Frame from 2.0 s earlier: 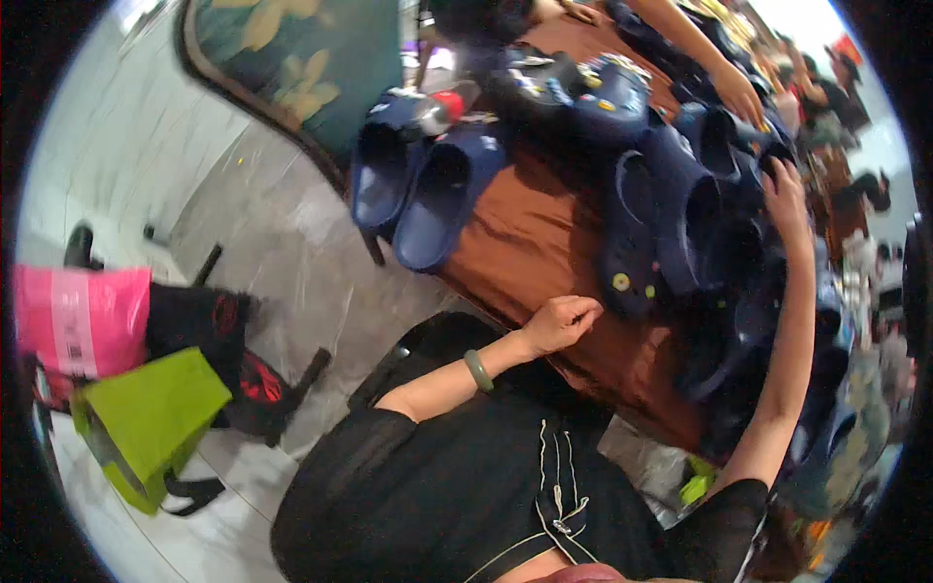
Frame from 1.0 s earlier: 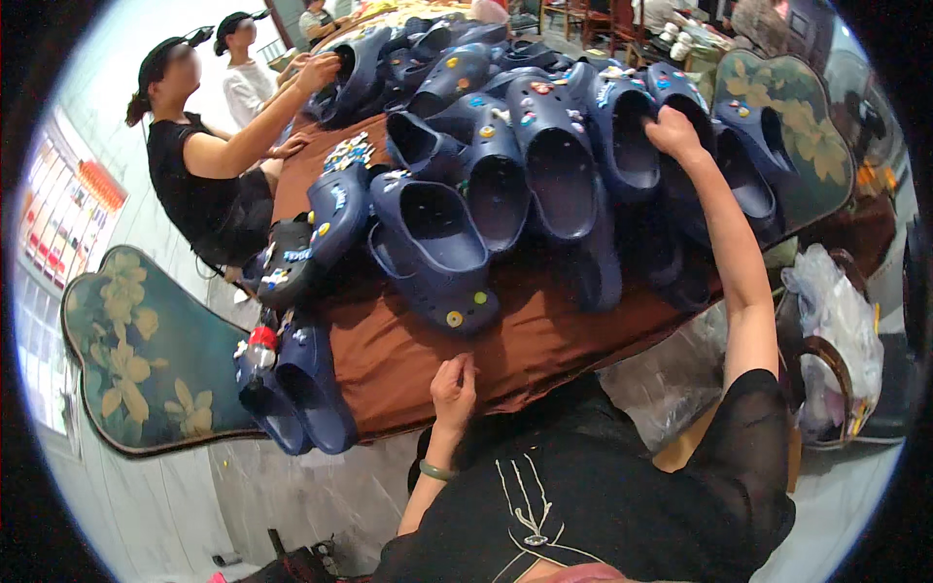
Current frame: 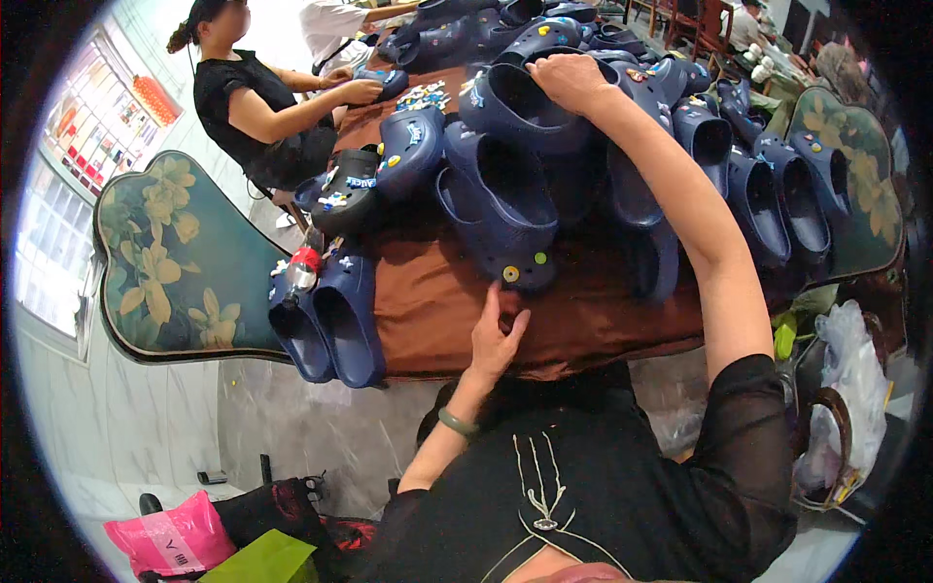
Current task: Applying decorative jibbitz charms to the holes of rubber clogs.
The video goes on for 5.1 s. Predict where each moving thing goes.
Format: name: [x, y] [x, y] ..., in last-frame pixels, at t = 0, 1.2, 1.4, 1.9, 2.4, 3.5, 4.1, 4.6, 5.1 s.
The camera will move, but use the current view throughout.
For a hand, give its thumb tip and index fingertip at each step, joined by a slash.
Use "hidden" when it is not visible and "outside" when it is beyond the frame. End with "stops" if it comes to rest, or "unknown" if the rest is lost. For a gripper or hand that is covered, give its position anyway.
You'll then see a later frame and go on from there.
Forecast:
navy clog with Alice and bunny charms: [525, 111] [459, 269] [507, 344] [515, 323] [509, 328] [509, 331] [512, 309] stops
white bunny charm: hidden [401, 190] [546, 288] [571, 310] [567, 281] hidden [568, 254] stops
blue Alice banner charm: [475, 93] [402, 257] [496, 317] [524, 293] [527, 303] [545, 287] [548, 266] stops
pink and blue lollipop charm: hidden [462, 230] [543, 358] [528, 342] [534, 355] [532, 352] [534, 322] stops
pink and blue lollipop charm: hidden [434, 192] [559, 322] [558, 331] [561, 344] [560, 340] [560, 306] hidden hidden
left hand: [524, 313]/[508, 287] [479, 333]/[434, 287] [469, 375]/[470, 324] [484, 313]/[477, 315] [537, 336]/[535, 340] [538, 332]/[538, 331] [534, 298]/[540, 300] [537, 309]/[539, 310] [531, 299]/[532, 314]
right hand: [527, 74]/[542, 76] [526, 404]/[504, 389] [548, 328]/[552, 278] [568, 330]/[557, 299] [565, 281]/[571, 278] [548, 274]/[548, 276] [558, 325]/[551, 281] [556, 291]/[555, 280] [523, 339]/[529, 283]

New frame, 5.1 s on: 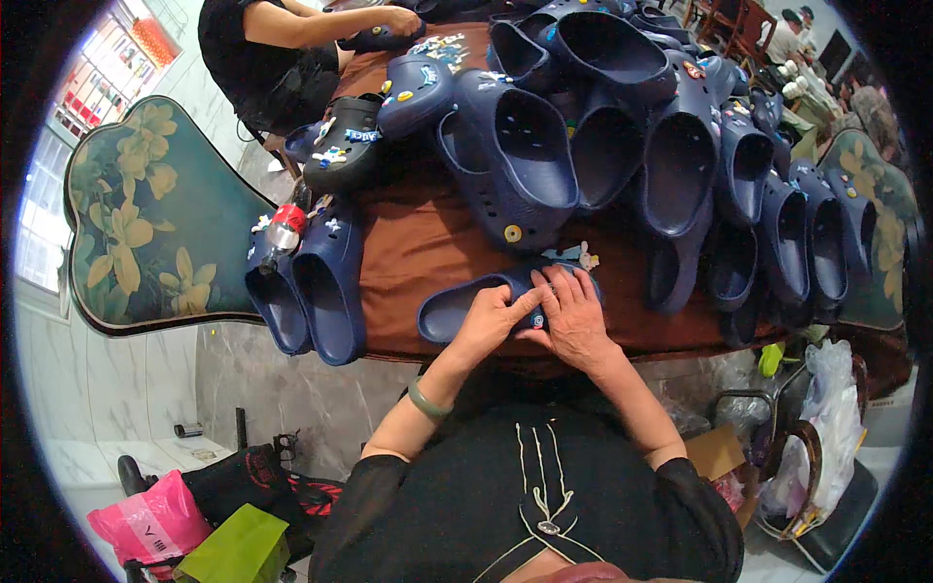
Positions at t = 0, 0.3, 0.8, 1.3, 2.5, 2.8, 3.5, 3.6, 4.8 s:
navy clog with Alice and bunny charms: [509, 300] [509, 309] [516, 297] [501, 316] [494, 326] [495, 329] [499, 335] [499, 333] [491, 326]
white bunny charm: [586, 257] [586, 257] [586, 257] [582, 260] [552, 320] [558, 324] [564, 341] [563, 339] hidden
blue Alice banner charm: [561, 255] [561, 255] [561, 255] [561, 255] [561, 255] [561, 255] [558, 266] [560, 264] [510, 311]
pink and blue lollipop charm: [536, 321] [538, 322] hidden hidden hidden hidden hidden hidden [608, 307]
left hand: [537, 294]/[535, 309] [533, 301]/[529, 314] [541, 294]/[547, 294] [521, 319]/[529, 310] [526, 345]/[532, 323] [528, 358]/[532, 334] [528, 377]/[528, 345] [530, 376]/[529, 342] [529, 355]/[516, 356]
right hand: [521, 334]/[538, 276] [528, 322]/[538, 283] [605, 256]/[601, 250] [582, 275]/[587, 249] [575, 327]/[575, 301] [568, 329]/[573, 283] [571, 271]/[574, 252] [564, 270]/[566, 250] [543, 339]/[541, 329]

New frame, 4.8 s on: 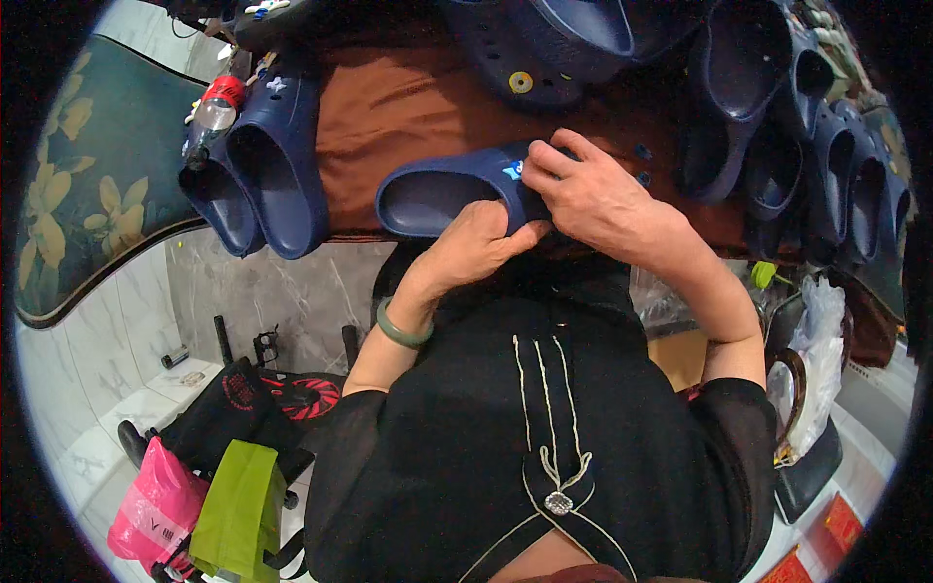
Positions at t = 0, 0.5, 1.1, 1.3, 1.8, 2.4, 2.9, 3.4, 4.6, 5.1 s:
navy clog with Alice and bunny charms: [488, 189] [502, 172] [508, 170] [508, 173] [509, 171] [508, 171] [508, 170] [508, 171] [501, 171] [496, 169]
blue Alice banner charm: [516, 171] [515, 129] [521, 125] [523, 127] [520, 125] [517, 127] [516, 126] [520, 127] [517, 127] [511, 130]
pink and blue lollipop charm: [643, 178] [616, 186] [587, 194] [555, 186] [539, 189] stops
pink and blue lollipop charm: [643, 152] [643, 152] [643, 152] [643, 152] [643, 152] [643, 152] [629, 160] [613, 170] [575, 179] [572, 177]
left hand: [540, 229]/[521, 228] [530, 171]/[526, 167] [522, 139]/[516, 184] [527, 137]/[515, 195] [548, 195]/[536, 191] [540, 193]/[524, 188] [538, 189]/[517, 181] [546, 191]/[544, 174] [552, 198]/[550, 188] [546, 192]/[544, 176]
right hand: [558, 208]/[554, 195] [641, 171]/[648, 150] [586, 200]/[598, 185] [551, 196]/[570, 185] [562, 217]/[550, 197] [568, 217]/[567, 194] [627, 171]/[633, 149] [610, 177]/[623, 164] [586, 206]/[580, 178] [595, 193]/[593, 172]

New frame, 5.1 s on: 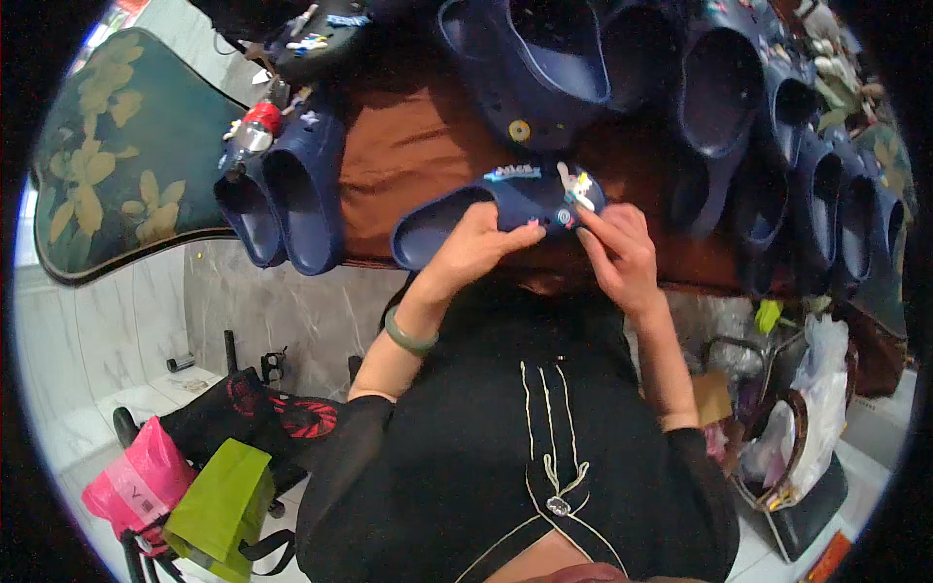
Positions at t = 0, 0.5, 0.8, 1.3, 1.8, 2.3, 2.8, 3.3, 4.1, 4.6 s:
navy clog with Alice and bunny charms: [499, 208] [403, 155] [411, 23] outside outside outside outside outside hidden hidden
navy clog with flower and mouse charms: [886, 211] [886, 211] [886, 211] [886, 211] [886, 211] [879, 199] [845, 166] [513, 189] [503, 218] [509, 230]
white bunny charm: [577, 187] [382, 84] outside hidden hidden hidden hidden hidden hidden hidden
blue Alice banner charm: [512, 173] [361, 138] [357, 5] hidden hidden hidden hidden hidden hidden hidden
pink and blue lollipop charm: [534, 223] [402, 139] [416, 36] hidden hidden hidden hidden hidden hidden hidden
pink and blue lollipop charm: [564, 217] [407, 99] outside hidden hidden hidden hidden hidden hidden hidden
round yellow charm: hidden hidden hidden hidden hidden hidden [831, 247] [461, 200] [511, 181] hidden
orange and white charm: hidden hidden hidden hidden hidden hidden [858, 162] [509, 133] [565, 194] hidden
blue flower charm: hidden hidden hidden hidden hidden hidden hidden [582, 140] [582, 239] hidden
white mouse-shaped charm: hidden hidden hidden hidden hidden hidden hidden [567, 199] [544, 243] [562, 259]
small round gray charm: hidden hidden hidden hidden hidden hidden hidden [548, 118] [583, 211] hidden
left hand: [541, 230]/[541, 217] [412, 168]/[406, 136] [419, 50]/[412, 17] outside outside [638, 259]/[645, 238] [682, 327]/[691, 169] [472, 260]/[444, 157] [455, 197]/[462, 191] [550, 248]/[534, 247]
right hand: [586, 233]/[583, 213] [595, 215]/[594, 205] [587, 216]/[588, 209] [581, 222]/[584, 213] [828, 231]/[840, 224] [868, 212]/[877, 209] [780, 267]/[810, 239] [559, 362]/[569, 352] [576, 258]/[596, 208] [533, 196]/[529, 189]

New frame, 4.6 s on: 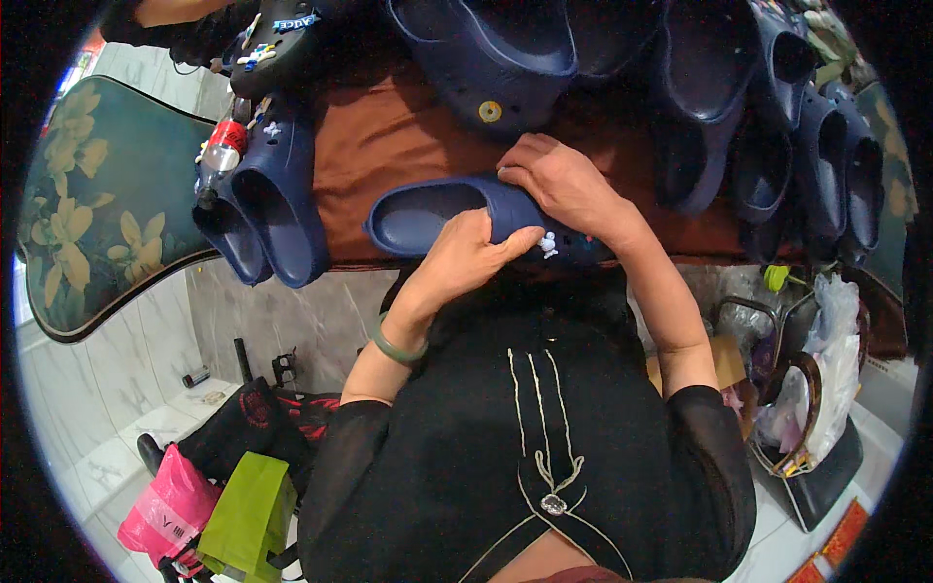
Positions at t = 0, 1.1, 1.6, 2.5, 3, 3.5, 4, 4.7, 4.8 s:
round yellow charm: hidden [523, 174] [542, 172] [571, 169] [570, 162] [570, 155] [570, 149] [584, 142] [584, 142]
blue flower charm: hidden hidden [587, 248] [586, 242] [586, 241] [590, 236] [593, 223] [595, 222] [592, 209]
white mouse-shaped charm: [548, 243] [545, 251] [547, 250] [545, 244] [544, 242] [549, 240] [552, 231] [555, 232] [554, 221]
left hand: [533, 234]/[517, 233] [532, 236]/[521, 236] [535, 236]/[512, 236] [531, 225]/[526, 214] [532, 223]/[524, 213] [535, 222]/[530, 215] [536, 215]/[531, 210] [537, 215]/[536, 204] [536, 209]/[536, 198]
right hand: [508, 180]/[505, 172] [511, 186]/[520, 169] [512, 176]/[518, 170] [560, 185]/[553, 170] [551, 185]/[550, 160] [554, 176]/[544, 158] [567, 147]/[556, 145] [598, 250]/[572, 185] [585, 228]/[571, 183]

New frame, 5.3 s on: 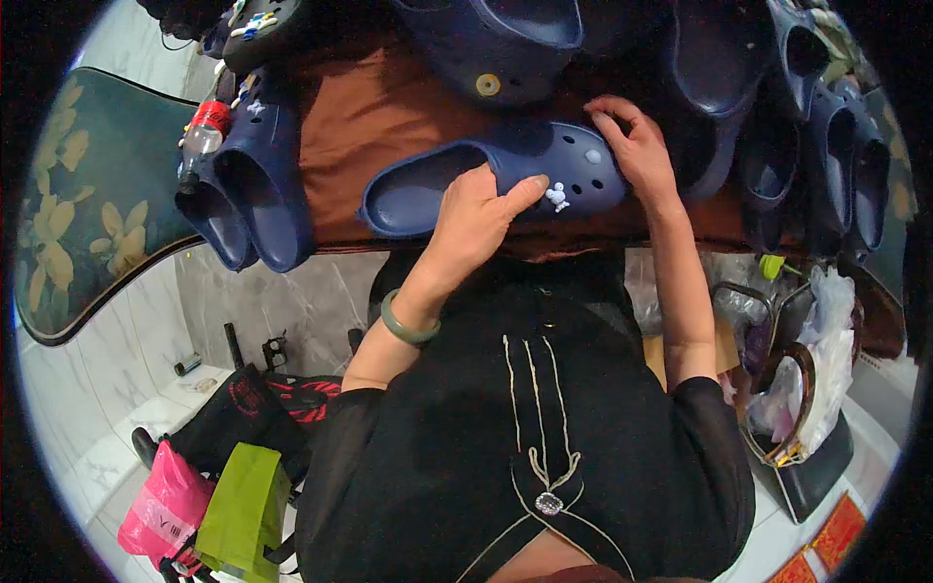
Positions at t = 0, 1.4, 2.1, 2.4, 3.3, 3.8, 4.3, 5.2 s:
navy clog with flower and mouse charms: [494, 178] [488, 174] [489, 172] [490, 172] [488, 172] [489, 179] [461, 205] [475, 207]
round yellow charm: [588, 115] [588, 115] [588, 115] [588, 115] [588, 115] [588, 115] [586, 115] [519, 171]
small round gray charm: [593, 156] hidden hidden hidden hidden hidden [579, 130] hidden
left hand: [540, 180]/[539, 169] [530, 174]/[534, 174] [510, 157]/[500, 173] [510, 158]/[508, 168] [517, 153]/[517, 164] [504, 172]/[493, 188] [464, 220]/[483, 197] [520, 216]/[531, 203]
right hand: [598, 106]/[588, 107] [595, 150]/[596, 143] [586, 144]/[588, 120] [584, 142]/[593, 128] [580, 138]/[581, 115] [610, 104]/[604, 112] [603, 115]/[605, 102] [539, 183]/[532, 164]

